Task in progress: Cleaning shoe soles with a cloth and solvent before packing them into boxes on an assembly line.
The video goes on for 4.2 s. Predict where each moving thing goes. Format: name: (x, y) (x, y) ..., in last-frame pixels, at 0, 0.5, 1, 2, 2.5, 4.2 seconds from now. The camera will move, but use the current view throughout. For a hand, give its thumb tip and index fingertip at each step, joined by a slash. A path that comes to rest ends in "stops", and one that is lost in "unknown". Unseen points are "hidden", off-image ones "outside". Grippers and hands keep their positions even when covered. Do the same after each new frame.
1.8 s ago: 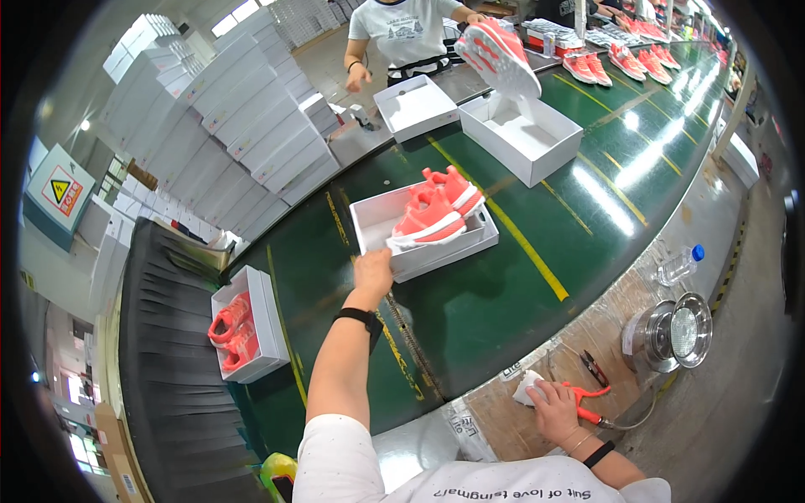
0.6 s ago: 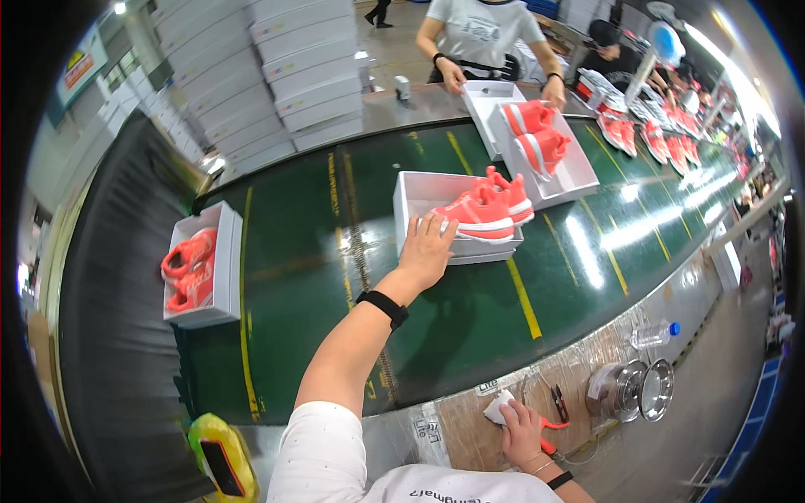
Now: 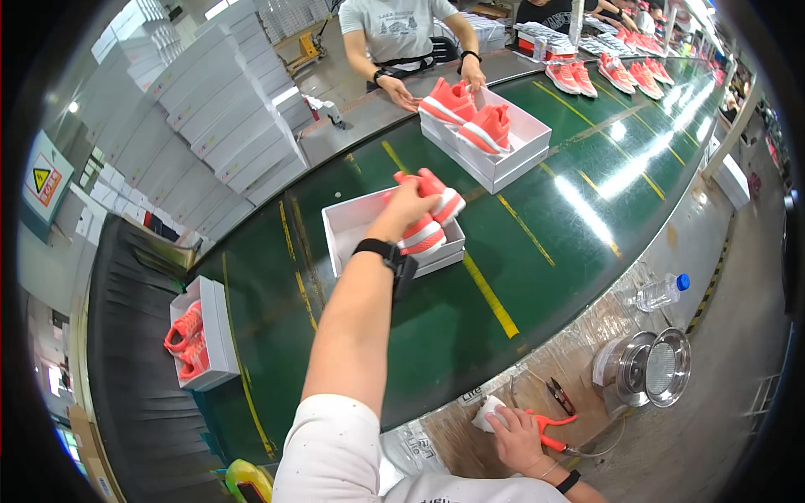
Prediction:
pair of coral sneakers: (425, 211) (323, 257) (337, 453) (430, 496) (434, 498) hidden
white cloth: (488, 414) (487, 416) (473, 433) hidden hidden (506, 436)
left hand: (430, 199)/(415, 189) (263, 203)/(302, 196) (243, 408)/(274, 387) (340, 454)/(384, 439) (351, 468)/(395, 458) unknown
right hand: (498, 438)/(487, 419) (500, 432)/(490, 416) (490, 443)/(476, 428) (496, 437)/(471, 424) (484, 439)/(464, 432) (563, 395)/(565, 370)

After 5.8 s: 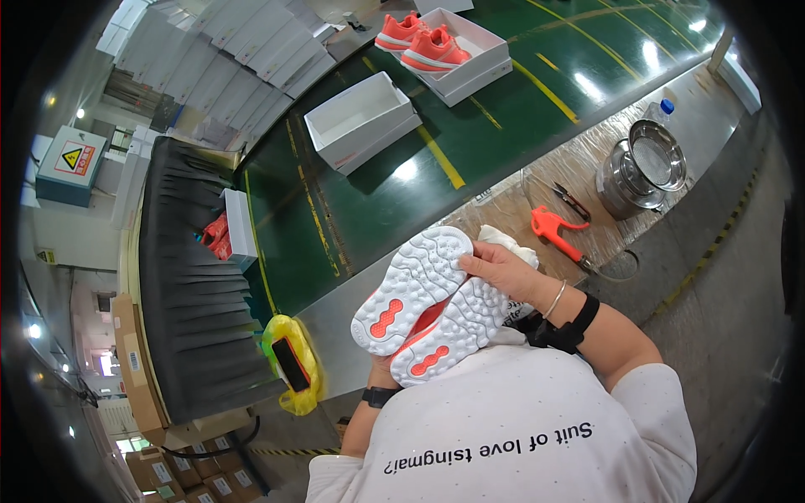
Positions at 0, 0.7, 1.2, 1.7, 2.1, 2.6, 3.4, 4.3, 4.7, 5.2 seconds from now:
pair of coral sneakers: (430, 306) (435, 310) (436, 317) (436, 321) (441, 321) (437, 324) (444, 317) (439, 325) (443, 322) (446, 316)
white cloth: (507, 245) (507, 245) (507, 245) (491, 240) (458, 267) (444, 294) (462, 267) (434, 294) (403, 306) (416, 260)
right hand: (459, 258)/(445, 259) (462, 267)/(447, 268) (470, 260)/(462, 247) (506, 261)/(487, 240) (476, 287)/(454, 277) (466, 308)/(445, 300) (473, 289)/(455, 280) (458, 306)/(436, 300) (433, 314)/(409, 311) (438, 273)/(414, 268)

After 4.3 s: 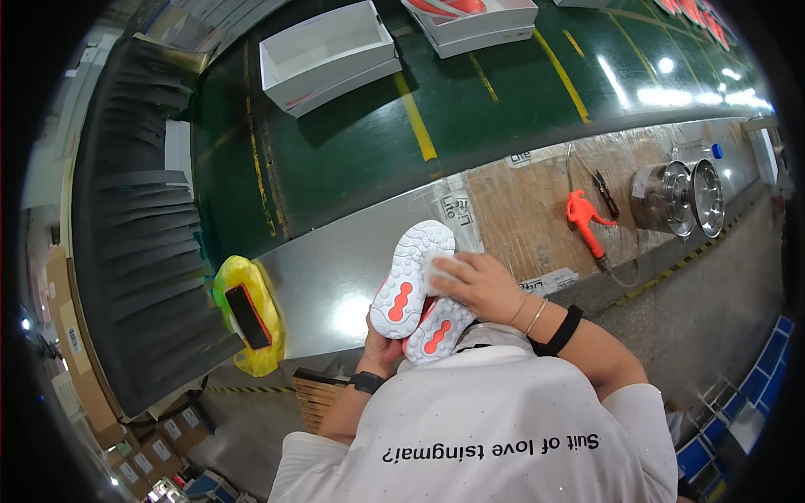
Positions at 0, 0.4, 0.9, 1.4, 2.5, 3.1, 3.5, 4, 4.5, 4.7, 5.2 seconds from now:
pair of coral sneakers: (424, 293) (429, 291) (436, 287) (435, 287) (439, 265) (439, 268) (439, 269) (440, 268) (443, 275) (443, 279) (481, 206)
white cloth: (438, 269) (398, 279) (422, 219) (421, 222) (522, 221) stops
left hand: (373, 297)/(403, 284) (377, 295)/(402, 282) (383, 291)/(408, 280) (383, 291)/(406, 279) (356, 265)/(397, 242) (350, 273)/(399, 250) (350, 276)/(398, 251) (352, 273)/(400, 249) (371, 275)/(409, 249) (378, 279)/(410, 251) (478, 308)/(455, 290)
right hand: (461, 286)/(438, 275) (430, 291)/(403, 285) (442, 240)/(413, 227) (448, 245)/(419, 234) (493, 274)/(489, 230) (491, 282)/(493, 238) (490, 284)/(495, 239) (488, 283)/(494, 238) (515, 245)/(492, 224) (522, 237)/(490, 213) (535, 194)/(480, 195)

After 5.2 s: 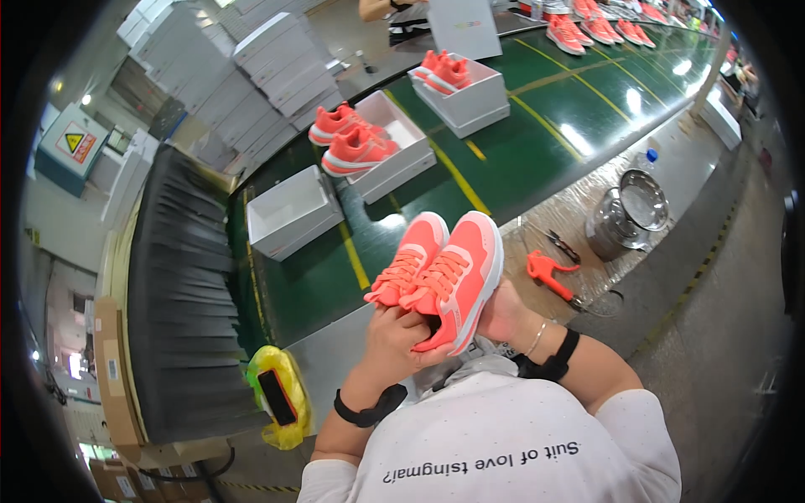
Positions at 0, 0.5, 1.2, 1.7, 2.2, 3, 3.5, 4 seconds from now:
pair of coral sneakers: (438, 277) (458, 266) (369, 309) (343, 336) (350, 365) (357, 314) (335, 296) (287, 279)
orange air blow gun: (548, 273) (548, 273) (541, 266) (465, 359) (421, 372) (429, 347) (408, 323) (446, 275)
left hand: (447, 349)/(427, 338) (467, 345)/(458, 325) (389, 370)/(376, 362) (362, 388)/(354, 384) (369, 411)/(365, 410) (378, 364)/(366, 359) (285, 314)/(307, 297) (257, 291)/(271, 280)
right hand: (479, 260)/(441, 271) (500, 246)/(461, 254) (545, 289)/(540, 259) (488, 358)/(466, 336) (451, 373)/(442, 357) (463, 356)/(452, 335) (451, 345)/(436, 325) (479, 289)/(473, 266)

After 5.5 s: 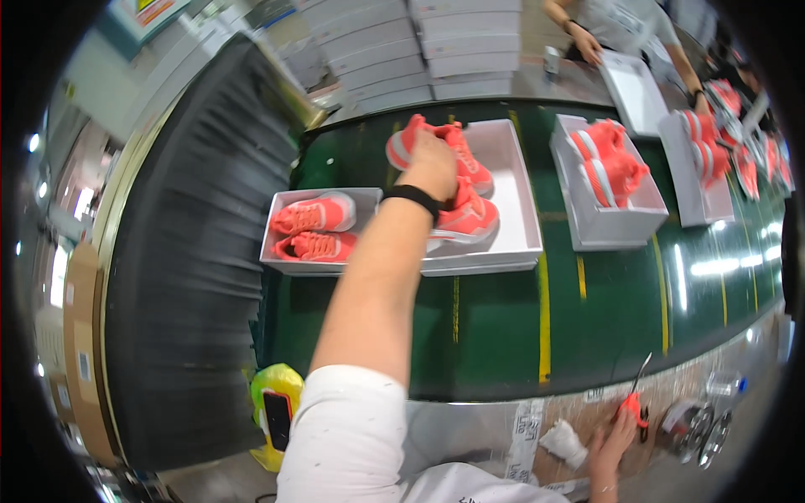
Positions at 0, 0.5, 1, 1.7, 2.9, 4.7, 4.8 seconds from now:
pair of coral sneakers: (450, 180) (451, 174) (484, 415) (469, 457) hidden (452, 433) (444, 417)
white cloth: (563, 443) (560, 438) (604, 444) (491, 473) (502, 480) (569, 399) (574, 404)
orange air blow gun: (631, 409) (628, 425) stops
left hand: (443, 178)/(438, 153) (417, 179)/(410, 177) (504, 438)/(512, 421) (466, 469)/(473, 451) unknown
right hand: (598, 433)/(624, 408) (557, 454)/(565, 426) (591, 446)/(609, 425) (504, 474)/(487, 468) (510, 490)/(496, 479) (569, 409)/(567, 392) (569, 413)/(568, 395)

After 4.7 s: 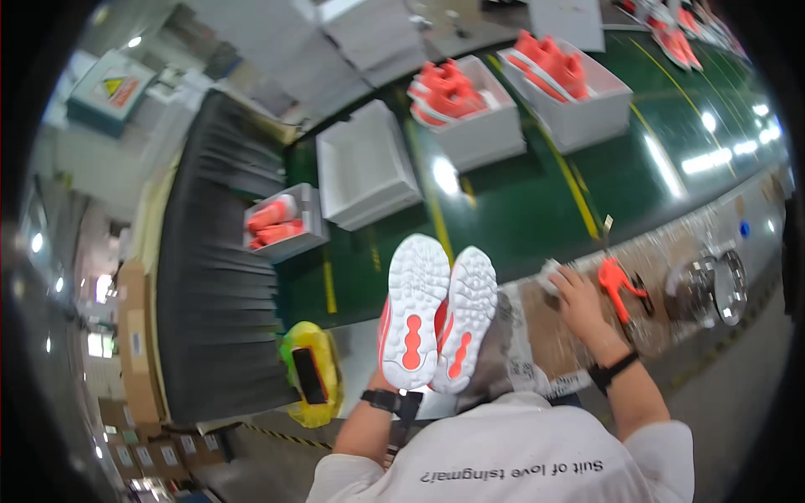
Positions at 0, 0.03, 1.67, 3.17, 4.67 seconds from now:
pair of coral sneakers: (436, 314) (425, 299) (345, 184) stops
pair of coral sneakers: (445, 94) (445, 94) (417, 90) (485, 341) (492, 325)
white cloth: (550, 277) (558, 281) (554, 298) (531, 295) (437, 372)
left hand: (427, 300)/(428, 274) (404, 296)/(406, 274) (407, 129)/(391, 106) (443, 353)/(465, 345) (457, 359)/(476, 354)
right hand: (562, 295)/(552, 276) (564, 299)/(555, 280) (558, 321)/(551, 301) (545, 315)/(534, 298) (470, 375)/(447, 372)

